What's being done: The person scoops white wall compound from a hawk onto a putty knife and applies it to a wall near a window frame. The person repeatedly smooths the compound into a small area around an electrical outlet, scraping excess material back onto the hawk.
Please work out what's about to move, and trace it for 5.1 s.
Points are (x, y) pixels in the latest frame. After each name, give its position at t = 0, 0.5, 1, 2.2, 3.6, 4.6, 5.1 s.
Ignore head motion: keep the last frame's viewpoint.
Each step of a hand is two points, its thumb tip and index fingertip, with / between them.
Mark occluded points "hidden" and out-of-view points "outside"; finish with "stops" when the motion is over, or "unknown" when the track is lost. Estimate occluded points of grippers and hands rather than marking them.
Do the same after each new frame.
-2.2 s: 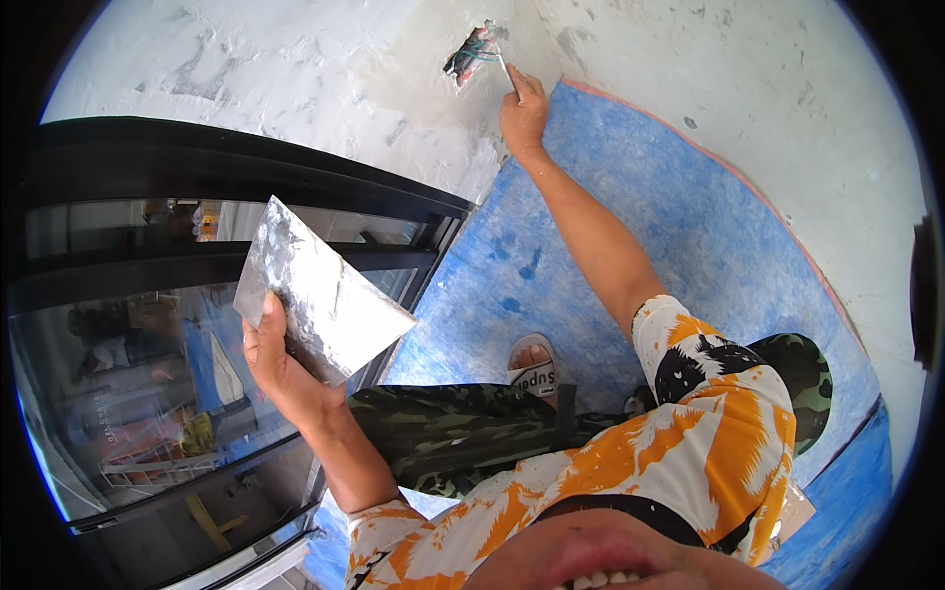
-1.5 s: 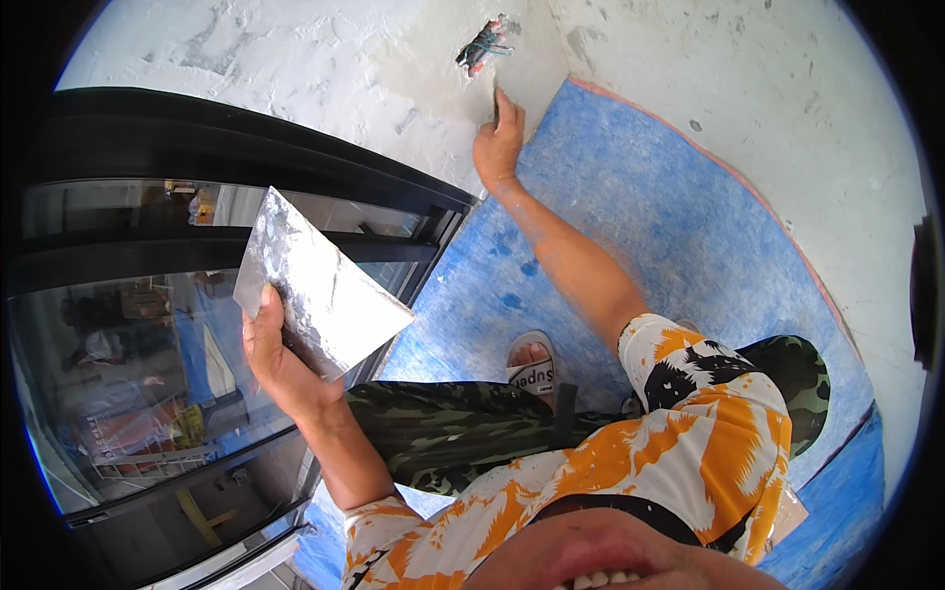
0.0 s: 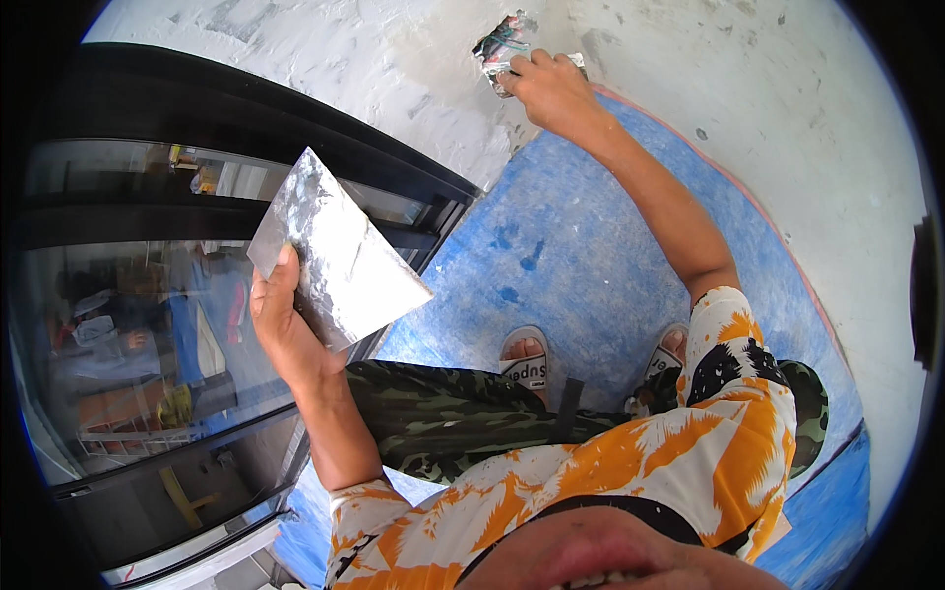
wide steel plastering blade (hawk): (334, 254) (355, 233) (346, 187) hidden (802, 164) (776, 327) (816, 293)
small steel putty knife: (529, 74) (478, 83) (537, 169) (860, 272) (714, 523) (781, 456) (846, 352)
left hand: (280, 251)/(287, 227) (313, 233)/(327, 208) (323, 253)/(325, 186) unknown
right hand: (534, 88)/(510, 79) (538, 130)/(491, 107) (562, 152)/(541, 133) (870, 297)/(871, 277) (705, 529)/(705, 527) (740, 521)/(741, 516) (840, 362)/(850, 331)

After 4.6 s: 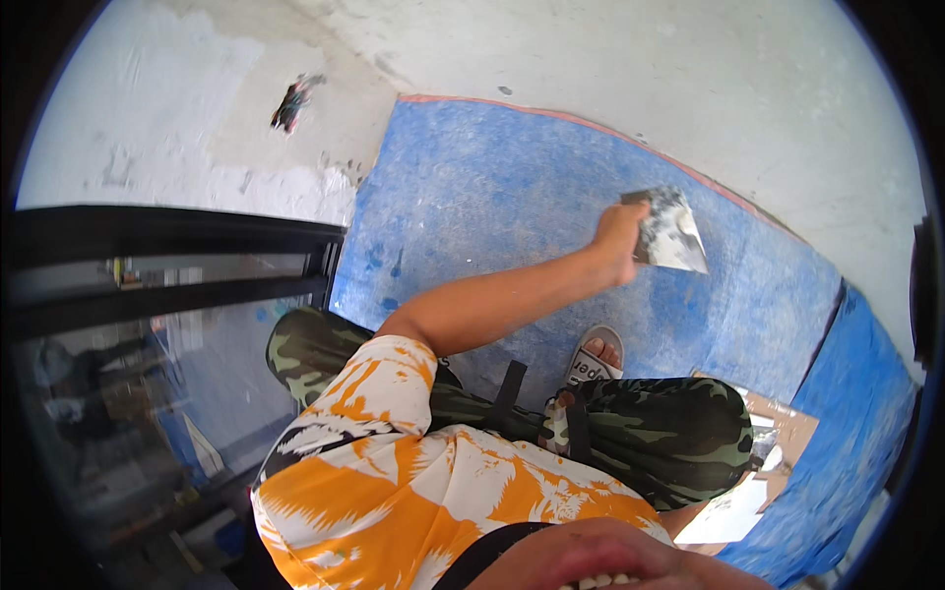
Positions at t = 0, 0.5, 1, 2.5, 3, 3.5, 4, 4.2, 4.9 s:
wide steel plastering blade (hawk): (666, 230) (654, 165) (301, 56) (102, 231) (93, 282) (125, 285) (135, 307) (136, 311) (245, 174)
small steel putty knife: (736, 364) (725, 207) (559, 71) (328, 111) (293, 104) (293, 106) (292, 100) (288, 101) (384, 86)
left hand: (650, 208)/(656, 214) (617, 135)/(637, 133) (268, 69)/(280, 38) (74, 265)/(71, 234) (66, 303)/(69, 282) (99, 317)/(98, 288) (111, 334)/(110, 305) (114, 343)/(112, 313) (212, 206)/(221, 183)
right hand: (746, 448)/(748, 443) (726, 223)/(713, 181) (568, 30)/(538, 36) (332, 101)/(327, 92) (317, 103)/(296, 107) (318, 97)/(302, 99) (312, 98)/(291, 106) (312, 89)/(301, 99) (390, 90)/(374, 84)

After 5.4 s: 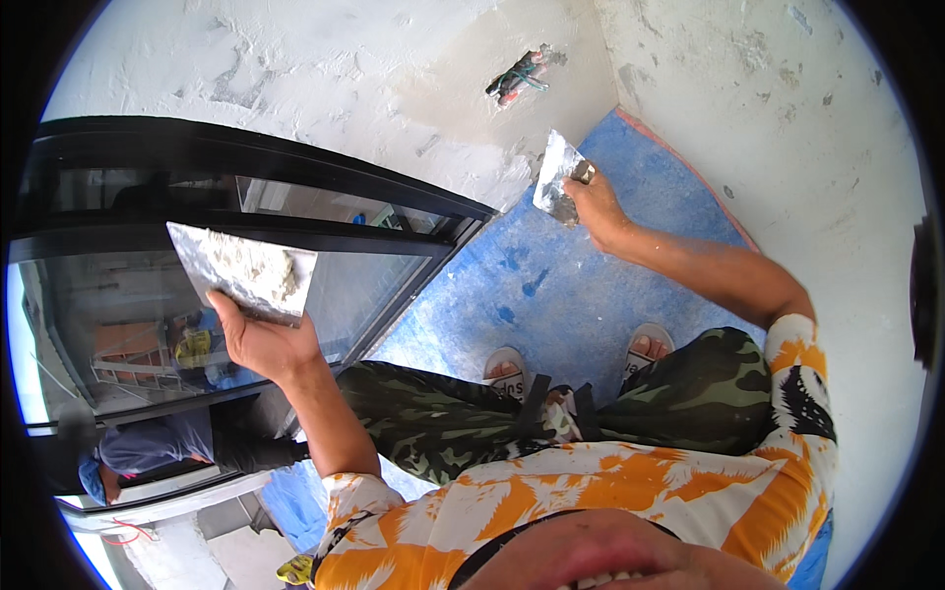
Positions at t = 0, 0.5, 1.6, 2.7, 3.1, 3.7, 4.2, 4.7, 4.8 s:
wide steel plastering blade (hawk): (247, 271) (252, 315) (264, 328) (284, 305) (336, 273) (353, 237) (290, 272) (298, 278) (299, 275)
small steel putty knife: (561, 178) (493, 126) (465, 135) (526, 150) (405, 224) (488, 253) (574, 85) (552, 97) (519, 125)
left hand: (213, 299)/(218, 256) (224, 330)/(221, 295) (235, 338)/(238, 307) (254, 316)/(260, 286) (310, 272)/(323, 255) (299, 233)/(309, 215) (251, 276)/(267, 254) stops
right hand: (563, 179)/(559, 161) (481, 157)/(505, 128) (471, 165)/(481, 134) (508, 168)/(524, 138) (423, 254)/(404, 231) (513, 256)/(477, 258) (565, 112)/(568, 80) (555, 121)/(557, 88) (528, 148)/(527, 113)

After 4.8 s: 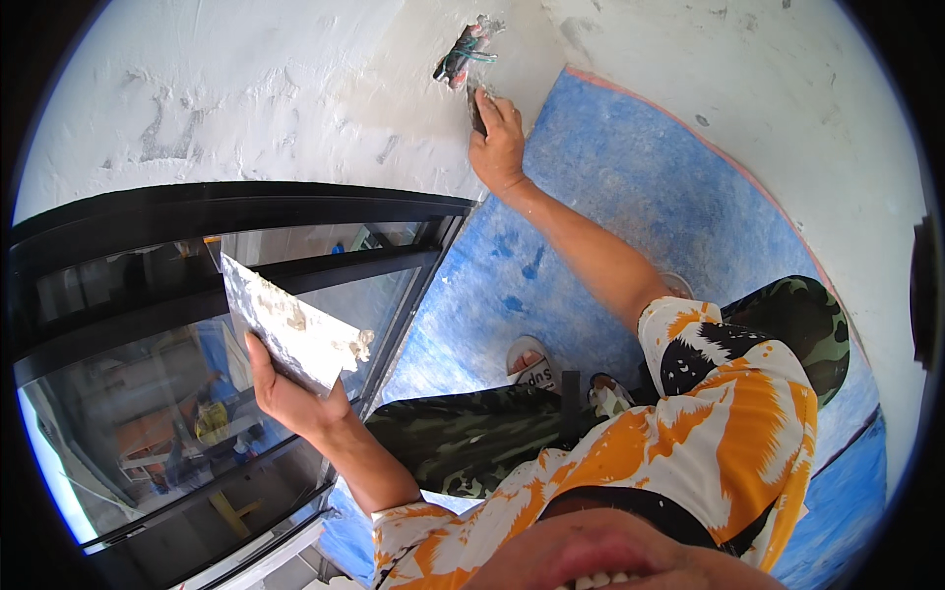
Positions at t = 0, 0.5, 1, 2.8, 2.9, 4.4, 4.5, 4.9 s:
wide steel plastering blade (hawk): (289, 326) (292, 347) (296, 337) (295, 333) (293, 330) (361, 272) (354, 273) (405, 249)
small steel putty knife: (475, 108) (502, 82) (505, 125) (531, 117) (532, 100) (378, 66) outside (467, 271)
left hand: (246, 345)/(258, 313) (251, 364)/(259, 333) (254, 352)/(264, 323) (254, 345)/(257, 314) (253, 344)/(257, 312) (376, 301)/(363, 286) (340, 276)/(337, 258) (369, 263)/(377, 239)
right hand: (491, 128)/(480, 93) (506, 105)/(500, 72) (495, 147)/(502, 116) (524, 134)/(522, 114) (524, 108)/(530, 90) (414, 62)/(382, 99) outside (495, 252)/(425, 273)

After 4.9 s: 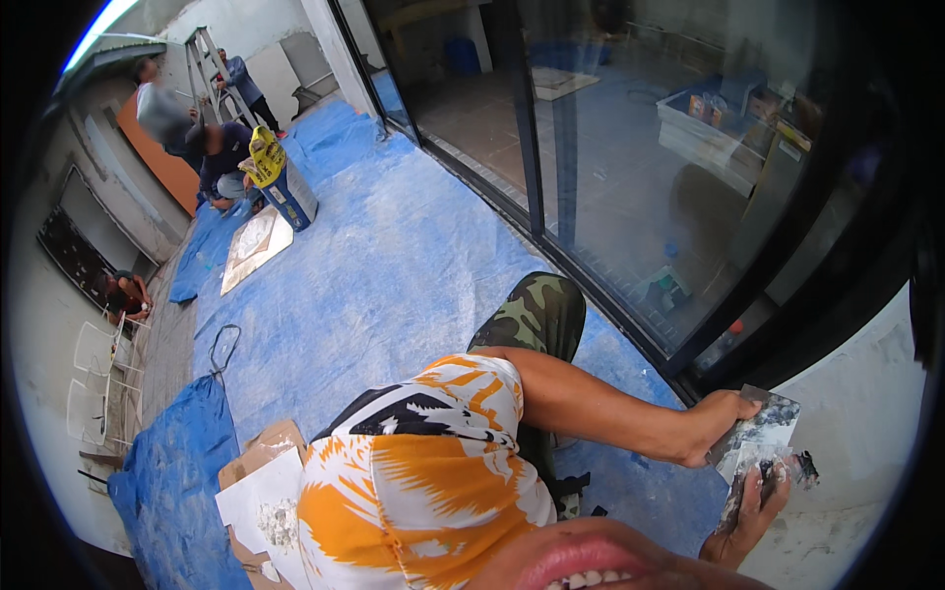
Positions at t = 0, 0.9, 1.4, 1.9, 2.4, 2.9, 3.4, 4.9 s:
wide steel plastering blade (hawk): (756, 432) (744, 468) (751, 479) (745, 471) (733, 473) (731, 474) (730, 476) (784, 494)
small steel putty knife: (747, 487) (737, 531) (693, 539) (714, 548) (685, 550) (666, 527) (683, 538) (733, 531)
left hand: (758, 401)/(768, 413) (750, 432)/(757, 435) (773, 439)/(773, 455) (765, 432)/(766, 454) (756, 439)/(756, 460) (750, 443)/(753, 462) (750, 446)/(754, 464) (769, 492)/(778, 489)
right hand: (746, 502)/(761, 467) (749, 543)/(750, 526) (726, 545)/(721, 532) (721, 563)/(716, 551) (706, 543)/(700, 534) (701, 540)/(694, 532) (696, 542)/(687, 534) (734, 547)/(735, 538)

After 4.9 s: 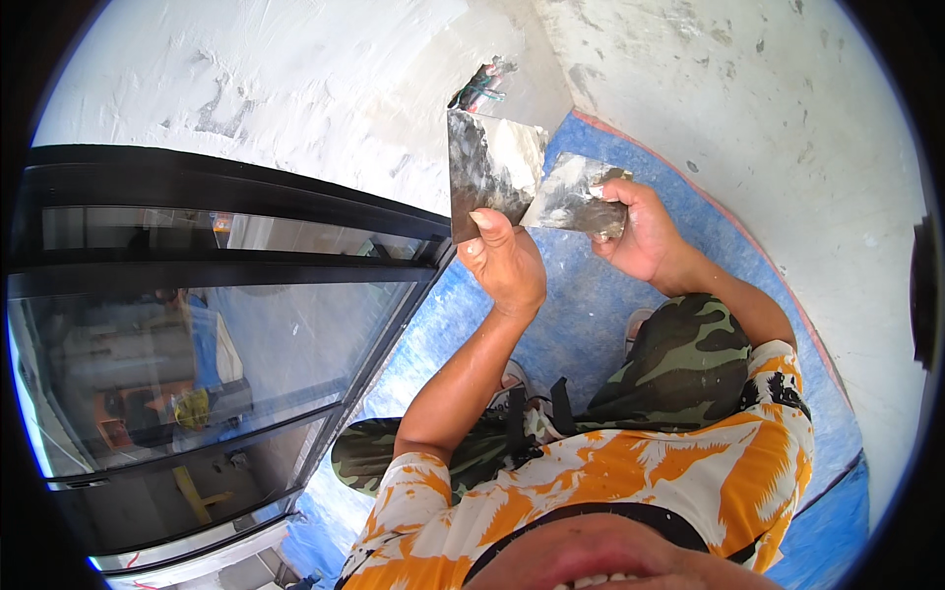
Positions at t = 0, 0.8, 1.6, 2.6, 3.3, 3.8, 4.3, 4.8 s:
wide steel plastering blade (hawk): (493, 170) (559, 222) (517, 386) (504, 196) (397, 176) (417, 310) (454, 300) (452, 303)
small steel putty knife: (577, 196) (573, 95) (503, 21) (572, 220) (562, 104) (534, 79) stops
left hand: (484, 215)/(492, 177) (547, 234)/(547, 226) (496, 398)/(510, 378) (462, 188)/(490, 180) (361, 176)/(369, 165) (388, 300)/(397, 294) (425, 291)/(433, 282) (425, 293)/(430, 285)
right hand: (600, 186)/(589, 187) (594, 92)/(581, 94) (515, 2)/(510, 7) (589, 197)/(546, 174) (589, 115)/(550, 97) (552, 92)/(526, 83) (544, 88)/(517, 78) (545, 95)/(521, 85)

